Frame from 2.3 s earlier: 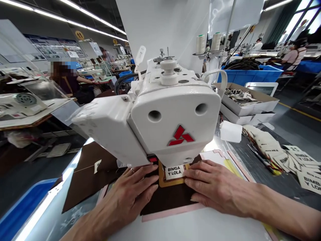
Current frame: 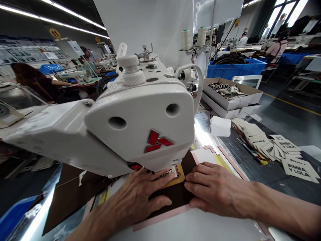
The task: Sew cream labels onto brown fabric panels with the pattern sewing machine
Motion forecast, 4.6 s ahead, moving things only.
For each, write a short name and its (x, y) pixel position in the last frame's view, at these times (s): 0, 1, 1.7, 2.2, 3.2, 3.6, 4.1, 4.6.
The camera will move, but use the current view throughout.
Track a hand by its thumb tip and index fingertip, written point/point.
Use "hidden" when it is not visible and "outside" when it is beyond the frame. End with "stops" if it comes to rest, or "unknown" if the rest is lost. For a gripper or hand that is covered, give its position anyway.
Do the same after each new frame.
brown fabric panel with cream label: (173, 185) (173, 185) (173, 185) (173, 185) (173, 185) (173, 185) (173, 183) (171, 175)
left hand: (167, 199)/(175, 174) (165, 196)/(174, 175) (165, 196)/(174, 175) (164, 196)/(174, 175) (162, 196)/(173, 175) (164, 195)/(174, 175) (164, 191)/(173, 172) (160, 183)/(167, 166)
right hand: (189, 203)/(186, 191) (189, 201)/(186, 190) (189, 201)/(186, 189) (189, 201)/(186, 189) (189, 201)/(187, 190) (188, 202)/(186, 189) (190, 197)/(186, 186) (191, 192)/(188, 180)

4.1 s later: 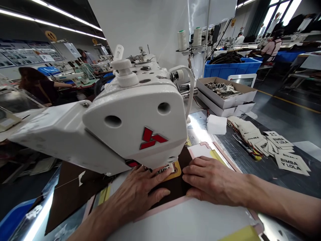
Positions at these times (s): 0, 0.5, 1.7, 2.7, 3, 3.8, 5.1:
brown fabric panel with cream label: (171, 181) (169, 173) (178, 177) stops
left hand: (163, 189)/(171, 170) (158, 181)/(165, 164) (144, 213)/(151, 194) (155, 200)/(160, 187) stops
right hand: (187, 193)/(184, 183) (188, 189)/(185, 177) (202, 156)/(197, 151) (199, 166)/(193, 162) (200, 167)/(194, 163) (199, 168)/(192, 163) (199, 170)/(192, 164)

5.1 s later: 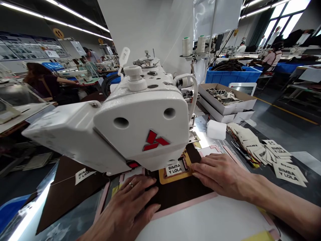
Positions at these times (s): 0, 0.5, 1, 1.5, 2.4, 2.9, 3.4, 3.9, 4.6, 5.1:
right hand: (198, 174)/(190, 168) (198, 174)/(191, 168) (198, 173)/(191, 168) (199, 174)/(193, 169) (206, 166)/(201, 163) (289, 169)/(283, 173) (239, 186)/(228, 181) (203, 180)/(195, 178) (207, 171)/(201, 170) (207, 170)/(202, 170)

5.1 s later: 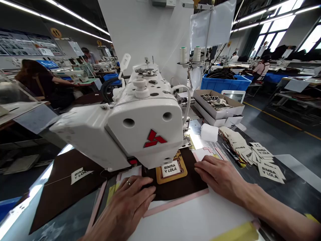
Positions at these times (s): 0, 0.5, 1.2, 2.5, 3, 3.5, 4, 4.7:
brown fabric panel with cream label: (173, 179) (172, 179) (171, 178) hidden (123, 238) (128, 228) (129, 228) (141, 228)
left hand: (148, 196)/(156, 191) (145, 193)/(155, 192) (147, 195)/(153, 199) unknown
right hand: (200, 169)/(196, 170) (200, 170)/(195, 168) (195, 178)/(191, 179) outside outside outside (144, 240)/outside (149, 238)/outside

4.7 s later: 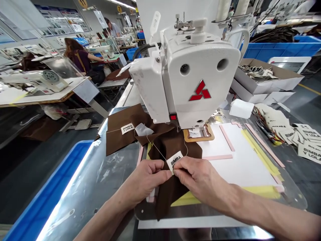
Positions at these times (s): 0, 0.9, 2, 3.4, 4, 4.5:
brown fabric panel with cream label: (173, 164) (173, 165) (173, 165) (174, 173) (175, 175) (170, 168)
left hand: (176, 173)/(168, 181) (176, 174)/(168, 182) (175, 176)/(167, 183) (171, 174)/(166, 182) (171, 180)/(163, 183) (176, 180)/(172, 179)
right hand: (179, 171)/(179, 178) (180, 171)/(178, 178) (179, 173)/(182, 183) (176, 165)/(175, 171) (175, 165)/(175, 172) (174, 154)/(175, 161)

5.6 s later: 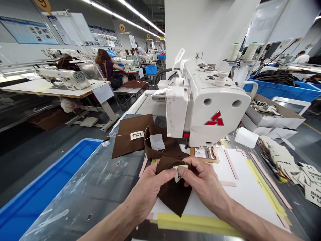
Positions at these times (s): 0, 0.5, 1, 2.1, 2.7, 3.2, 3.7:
brown fabric panel with cream label: (174, 172) (173, 174) (174, 173) (176, 172) (178, 174) (159, 170) (170, 165)
left hand: (177, 168)/(178, 167) (177, 170)/(179, 171) (179, 169)/(181, 171) (177, 169)/(179, 165) (180, 172)/(183, 173) (168, 175)/(169, 174) (166, 173)/(174, 178)

